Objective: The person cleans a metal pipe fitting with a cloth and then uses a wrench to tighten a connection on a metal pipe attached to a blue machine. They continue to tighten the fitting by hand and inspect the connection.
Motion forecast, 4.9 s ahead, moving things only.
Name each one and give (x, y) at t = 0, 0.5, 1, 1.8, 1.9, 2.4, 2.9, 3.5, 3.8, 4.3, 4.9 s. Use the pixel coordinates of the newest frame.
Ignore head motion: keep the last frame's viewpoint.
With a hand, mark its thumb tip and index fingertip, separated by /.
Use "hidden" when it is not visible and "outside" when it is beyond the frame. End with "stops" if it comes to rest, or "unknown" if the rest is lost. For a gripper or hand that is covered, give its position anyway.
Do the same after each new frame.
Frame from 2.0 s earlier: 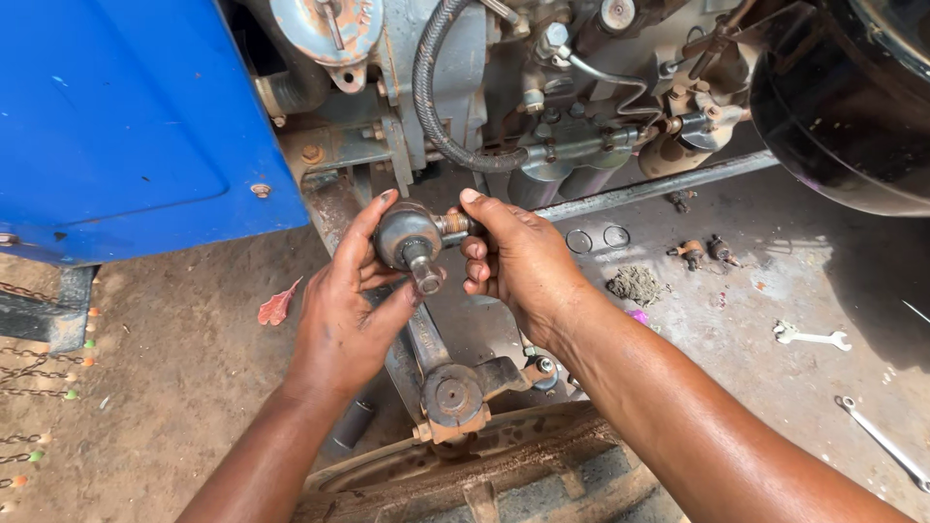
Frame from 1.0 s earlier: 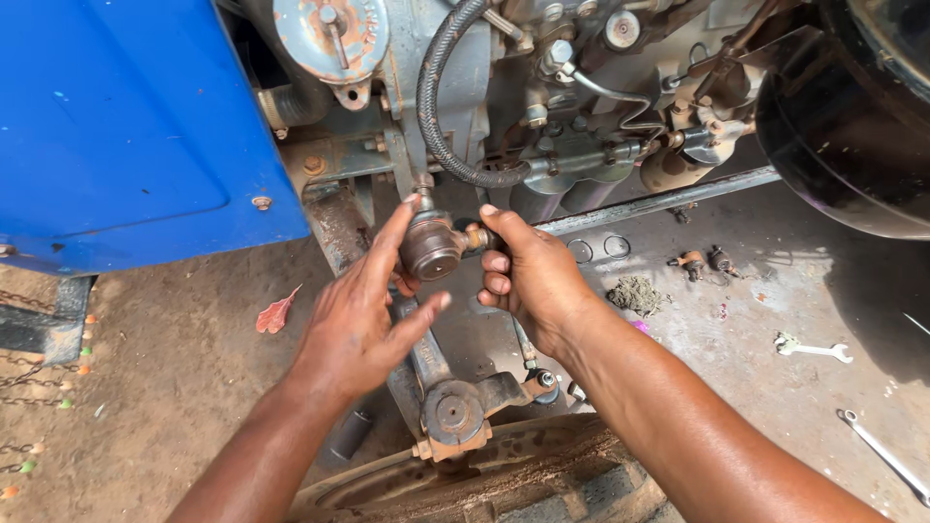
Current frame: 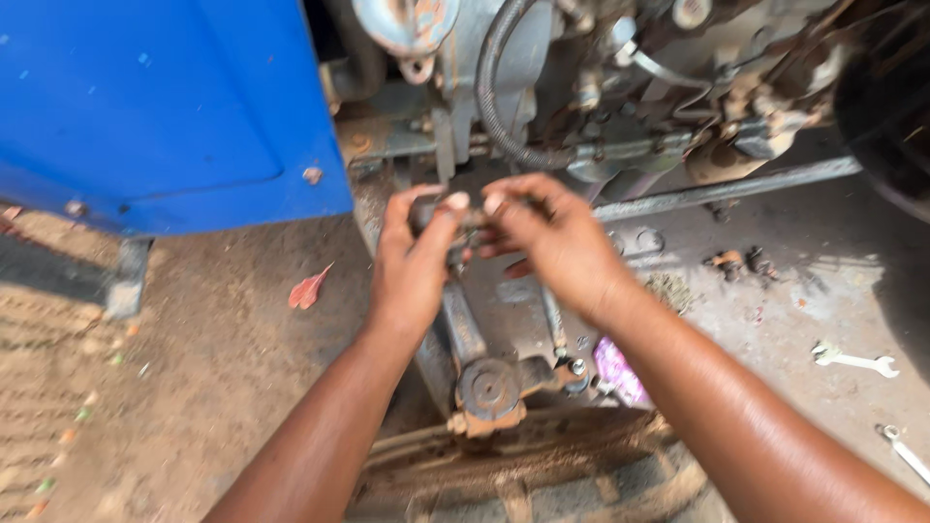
rusty metal ball joint fitting with nut: (443, 216) (450, 203) (449, 194) (454, 210) (459, 209) (451, 212) (448, 209) (454, 221) (451, 223) (447, 229) (448, 239)
left hand: (456, 201)/(443, 195) (472, 189)/(452, 188) (469, 185)/(440, 172) (476, 196)/(455, 192) (480, 198)/(459, 191) (467, 198)/(452, 193) (462, 195)/(450, 190) (471, 209)/(454, 202) (470, 208)/(457, 202) (460, 212)/(447, 205) (462, 224)/(448, 217)
right hand: (499, 203)/(493, 203) (504, 212)/(509, 212) (522, 188)/(510, 224) (516, 215)/(508, 210) (525, 192)/(523, 234) (521, 199)/(526, 238) (519, 222)/(513, 220) (518, 202)/(503, 252) (525, 229)/(514, 227) (527, 217)/(520, 240) (514, 241)/(498, 252)

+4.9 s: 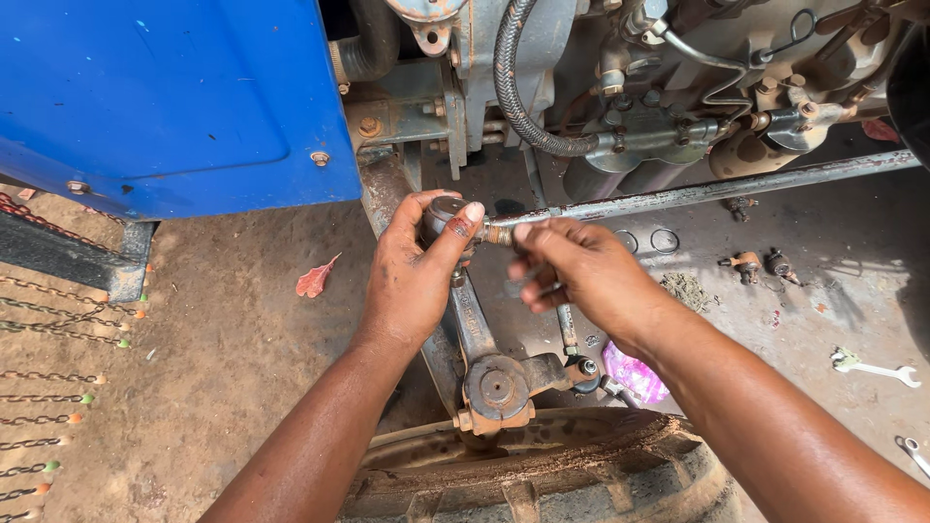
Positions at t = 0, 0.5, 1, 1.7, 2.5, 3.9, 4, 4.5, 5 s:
rusty metal ball joint fitting with nut: (458, 227) (462, 221) (466, 201) (448, 159) (484, 279) (484, 298) (479, 298) (484, 291) (464, 297)
left hand: (473, 211)/(459, 203) (477, 207)/(464, 200) (481, 185)/(465, 180) (465, 128)/(450, 136) (505, 266)/(473, 252) (499, 298)/(464, 267) (495, 294)/(459, 267) (500, 291)/(466, 265) (479, 290)/(450, 269)
right hand: (528, 230)/(510, 242) (538, 206)/(526, 258) (535, 174)/(515, 235) (521, 155)/(525, 147) (554, 250)/(537, 277) (559, 284)/(540, 297) (553, 295)/(542, 289) (567, 289)/(554, 285) (531, 287)/(524, 297)

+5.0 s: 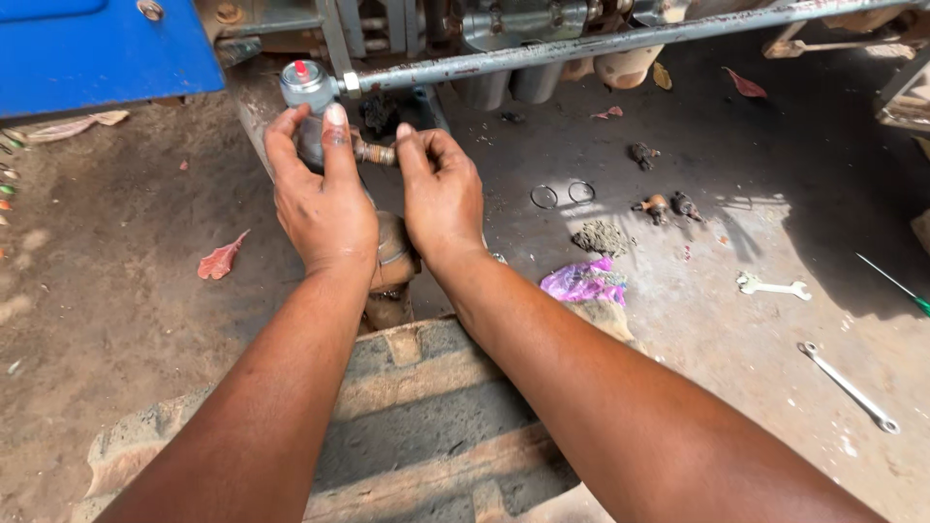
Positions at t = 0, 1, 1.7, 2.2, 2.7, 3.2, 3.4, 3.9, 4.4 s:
left hand: (337, 119)/(309, 115) (325, 113)/(305, 136) (321, 110)/(306, 133) (328, 112)/(309, 133) (333, 111)/(313, 132) (338, 109)/(315, 130) (337, 106)/(311, 128) (335, 110)/(313, 129) (329, 111)/(313, 130)
right hand: (404, 128)/(404, 154) (384, 153)/(396, 157) (397, 144)/(413, 169) (400, 150)/(413, 176) (407, 149)/(418, 191) (404, 141)/(411, 184) (389, 149)/(399, 154) (393, 152)/(396, 159) (403, 156)/(407, 158)

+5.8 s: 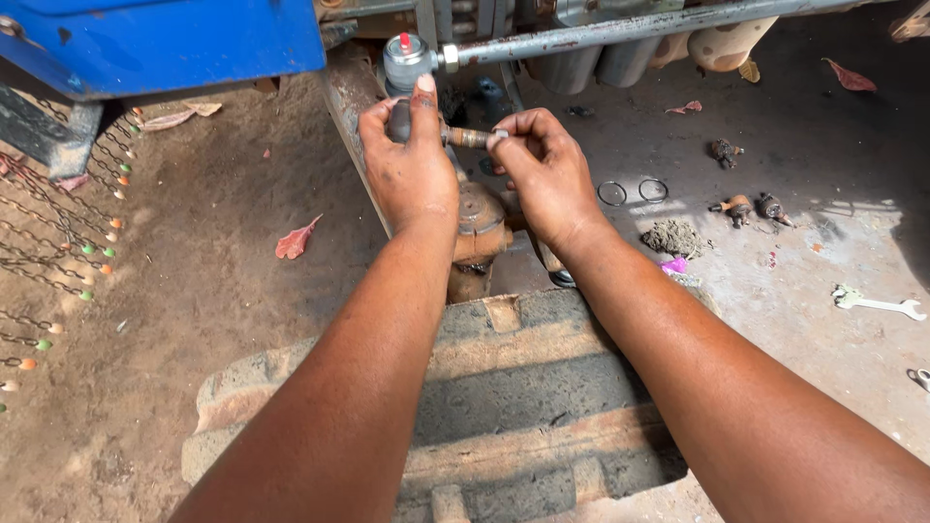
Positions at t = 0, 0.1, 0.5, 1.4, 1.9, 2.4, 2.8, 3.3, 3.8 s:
right hand: (494, 128)/(498, 144) (496, 124)/(502, 141) (490, 140)/(491, 127) (491, 139)/(492, 143) (498, 129)/(496, 147) (502, 132)/(504, 149) (510, 122)/(501, 174) (508, 123)/(497, 163) (499, 131)/(499, 134)

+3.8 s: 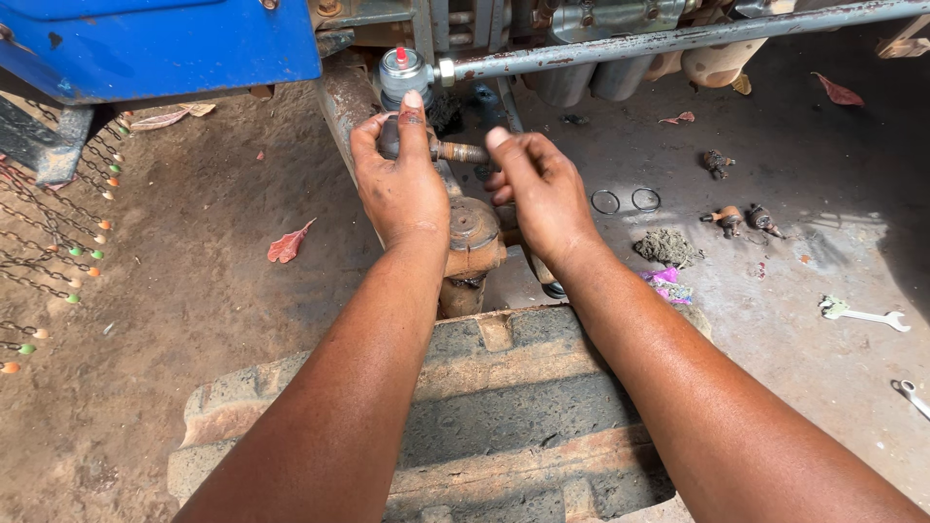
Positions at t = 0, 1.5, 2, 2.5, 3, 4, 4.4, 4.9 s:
rusty metal ball joint fitting with nut: (403, 141) (403, 144) (405, 148) (410, 143) (406, 141) (404, 148) (376, 141) (373, 132)
left hand: (413, 100)/(399, 126) (410, 98)/(400, 124) (416, 109)/(402, 131) (427, 109)/(397, 121) (420, 104)/(391, 115) (410, 110)/(398, 116) (387, 102)/(366, 106) (348, 79)/(332, 93)
right hand: (493, 146)/(494, 148) (495, 138)/(494, 170) (501, 152)/(495, 162) (497, 159)/(499, 140) (484, 136)/(484, 150) (498, 165)/(494, 118) (465, 116)/(463, 147) (459, 148)/(445, 103)

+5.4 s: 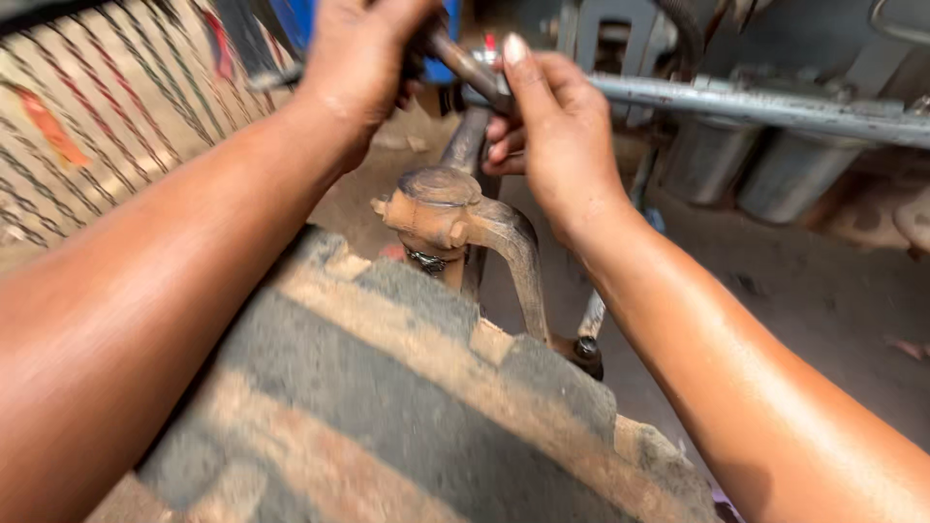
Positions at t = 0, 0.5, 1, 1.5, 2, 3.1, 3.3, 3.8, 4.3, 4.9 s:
rusty metal ball joint fitting with nut: (443, 49) (478, 52) (449, 36) (461, 26) (460, 25) (742, 157) (840, 258) (884, 465) (884, 518) outside
left hand: outside/(419, 30) outside/(472, 4) outside outside outside (626, 150)/(592, 126) outside/(906, 191) outside outside outside
right hand: (511, 43)/(498, 82) (550, 60)/(520, 81) (539, 53)/(529, 69) (550, 37)/(515, 82) (552, 24)/(531, 43) (842, 122)/(796, 192) (927, 223)/(901, 258) (923, 449)/(912, 468) (904, 497)/(923, 487) outside

